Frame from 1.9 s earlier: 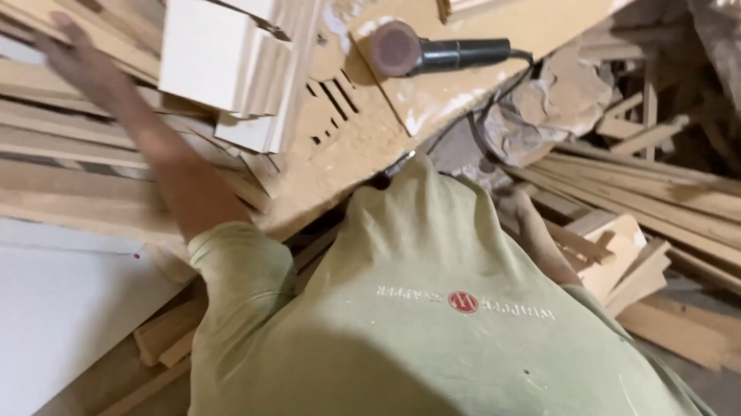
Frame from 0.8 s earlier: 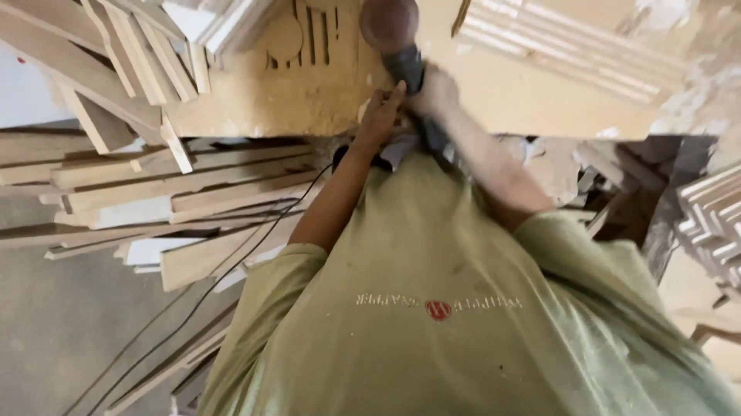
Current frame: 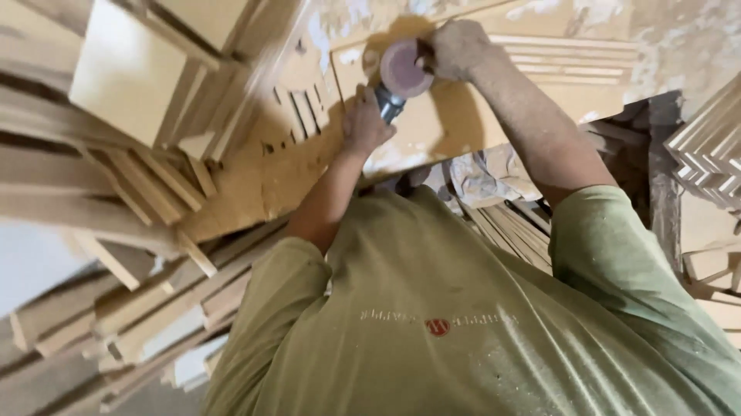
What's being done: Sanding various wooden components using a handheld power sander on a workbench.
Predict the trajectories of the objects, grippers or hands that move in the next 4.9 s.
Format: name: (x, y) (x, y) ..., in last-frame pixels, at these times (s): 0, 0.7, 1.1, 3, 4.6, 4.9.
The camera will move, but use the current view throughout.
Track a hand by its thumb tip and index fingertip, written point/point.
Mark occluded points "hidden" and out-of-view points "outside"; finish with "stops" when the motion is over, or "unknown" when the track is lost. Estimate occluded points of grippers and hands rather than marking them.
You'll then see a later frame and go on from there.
black handheld power sander: (390, 103) (381, 107) (379, 104) (378, 113) (385, 108) (388, 107)
worn dusty sanding disc: (405, 67) (399, 68) (397, 69) outside stops
right hand: (420, 61)/(430, 51) (369, 67)/(387, 67) (406, 64)/(420, 60) unknown

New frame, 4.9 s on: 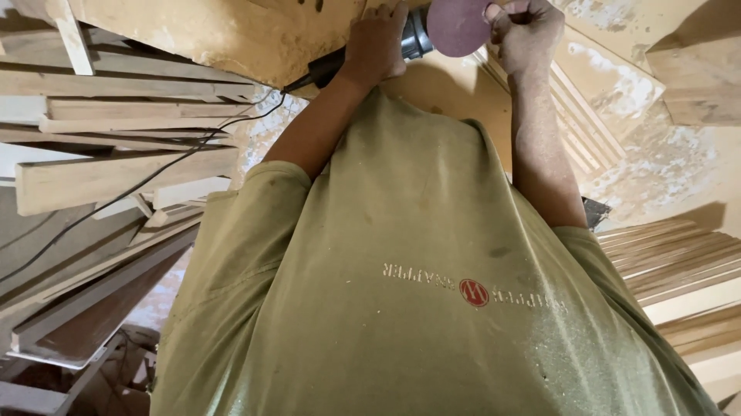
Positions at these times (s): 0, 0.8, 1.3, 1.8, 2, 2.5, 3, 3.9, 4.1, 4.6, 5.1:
black handheld power sander: (397, 43) (404, 39) (385, 45) (538, 211) (560, 274) (540, 325) (443, 323) (433, 318) (442, 312) (441, 307) (443, 306)
fresh maroon sanding disc: (459, 24) (451, 10) (446, 1) (624, 213) (645, 287) (620, 345) (501, 326) (495, 319) (505, 310) (504, 301) (505, 300)
bunch of thin wooden strips: (570, 106) (570, 106) (570, 106) (570, 106) (570, 106) (570, 106) (539, 85) (483, 111) (486, 109) (474, 113) (475, 113)
left hand: (393, 60)/(402, 8) (399, 57)/(404, 13) (359, 90)/(350, 44) (455, 244)/(496, 190) (472, 292)/(500, 243) (476, 308)/(494, 282) (492, 86)/(532, 50) (445, 121)/(486, 80) (445, 120)/(488, 78) (448, 115)/(476, 111) (452, 110)/(472, 111)

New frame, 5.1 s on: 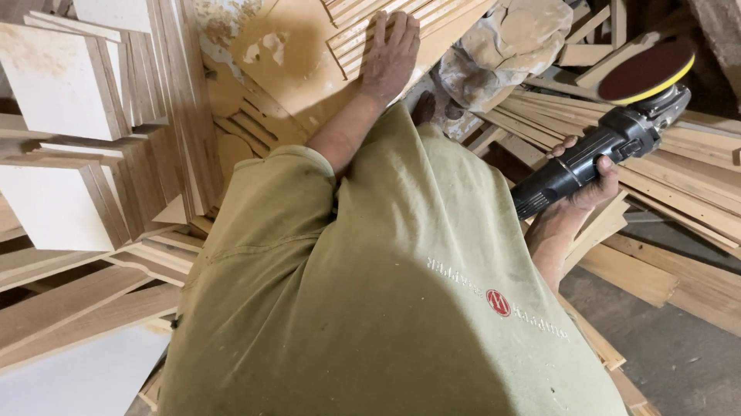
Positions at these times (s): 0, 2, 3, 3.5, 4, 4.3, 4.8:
black handheld power sander: (595, 150) (593, 137) (591, 138) (593, 141) (590, 141) (589, 138) (587, 134)
fresh maroon sanding disc: (646, 70) (641, 59) (636, 57) (640, 60) (627, 61) (625, 58) (613, 58)
right hand: (600, 159)/(591, 130) (599, 146)/(585, 121) (599, 145)/(584, 117) (601, 149)/(586, 119) (595, 151)/(584, 125) (590, 147)/(576, 122) (590, 145)/(574, 126)

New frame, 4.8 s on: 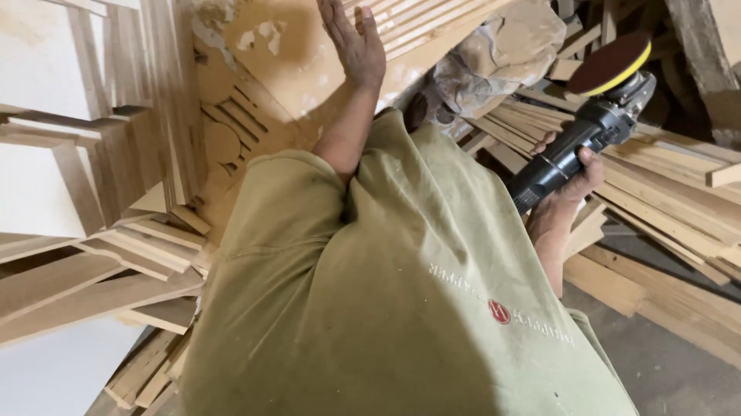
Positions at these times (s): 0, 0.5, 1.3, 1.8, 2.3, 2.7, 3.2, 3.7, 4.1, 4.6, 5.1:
black handheld power sander: (578, 138) (560, 152) (459, 71) (485, 31) (474, 12) outside (460, 19) (509, 41) (460, 81) (523, 45) (435, 14)
fresh maroon sanding disc: (608, 64) (594, 81) (414, 37) (437, 5) outside outside (408, 1) (460, 13) (410, 51) (477, 10) hidden
bunch of thin wooden strips: (426, 17) (424, 9) (361, 38) (355, 33) (354, 33) (356, 28) (359, 31) (366, 39) (367, 41) (367, 33) (358, 36)
left hand: (364, 17)/outside (416, 50)/outside (339, 26)/outside (331, 28)/(310, 5) (328, 29)/(308, 2) (327, 27)/outside (333, 29)/(311, 1) (328, 31)/(312, 6) (330, 30)/(311, 4) (327, 26)/outside (332, 28)/(312, 2)
right hand: (580, 149)/(565, 129) (564, 162)/(552, 138) (445, 98)/(468, 62) (470, 65)/(486, 23) (456, 50)/(466, 9) (451, 28)/outside (450, 49)/(467, 9) (481, 75)/(501, 43) (458, 111)/(467, 70) (498, 75)/(520, 45) (437, 36)/(441, 4)

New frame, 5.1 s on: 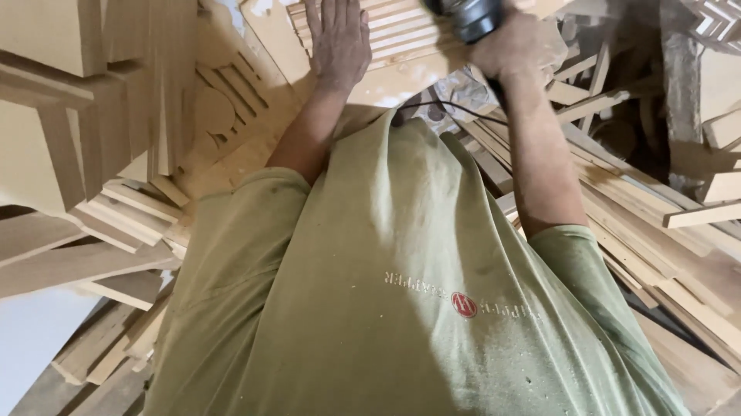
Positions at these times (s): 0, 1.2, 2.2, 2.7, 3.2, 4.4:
black handheld power sander: (478, 25) (564, 138) (591, 128) (577, 139) (556, 144) (504, 136)
fresh maroon sanding disc: hidden (564, 81) (583, 74) (572, 84) (553, 88) (482, 82)
bunch of thin wooden strips: (394, 29) (426, 36) (440, 37) (436, 57) (434, 42) (391, 37)
left hand: (369, 14)/outside (418, 79)/outside (391, 43)/(385, 59) (358, 78)/(370, 62) (365, 54)/(386, 28) (358, 81)/outside
right hand: (476, 48)/(485, 15) (547, 144)/(550, 142) (578, 134)/(581, 128) (563, 145)/(564, 144) (541, 152)/(545, 144) (485, 145)/(498, 138)

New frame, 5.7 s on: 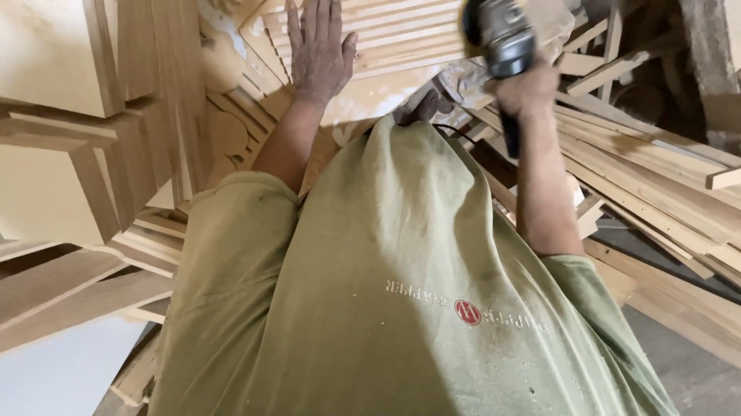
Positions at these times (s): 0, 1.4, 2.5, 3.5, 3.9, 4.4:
black handheld power sander: (508, 58) (510, 92) (547, 97) (579, 145) (576, 139) (581, 137)
fresh maroon sanding disc: (465, 23) (479, 47) (535, 31) (622, 78) (618, 68) (621, 62)
bunch of thin wooden strips: (380, 35) (383, 30) (414, 18) (428, 28) (425, 10) outside
left hand: (358, 28)/outside (352, 26)/outside (377, 34)/outside (420, 48)/(402, 14) (418, 38)/outside (384, 43)/outside
right hand: (487, 87)/(507, 54) (483, 116)/(503, 86) (519, 111)/(540, 105) (569, 139)/(568, 138) (569, 130)/(567, 128) (572, 132)/(581, 125)

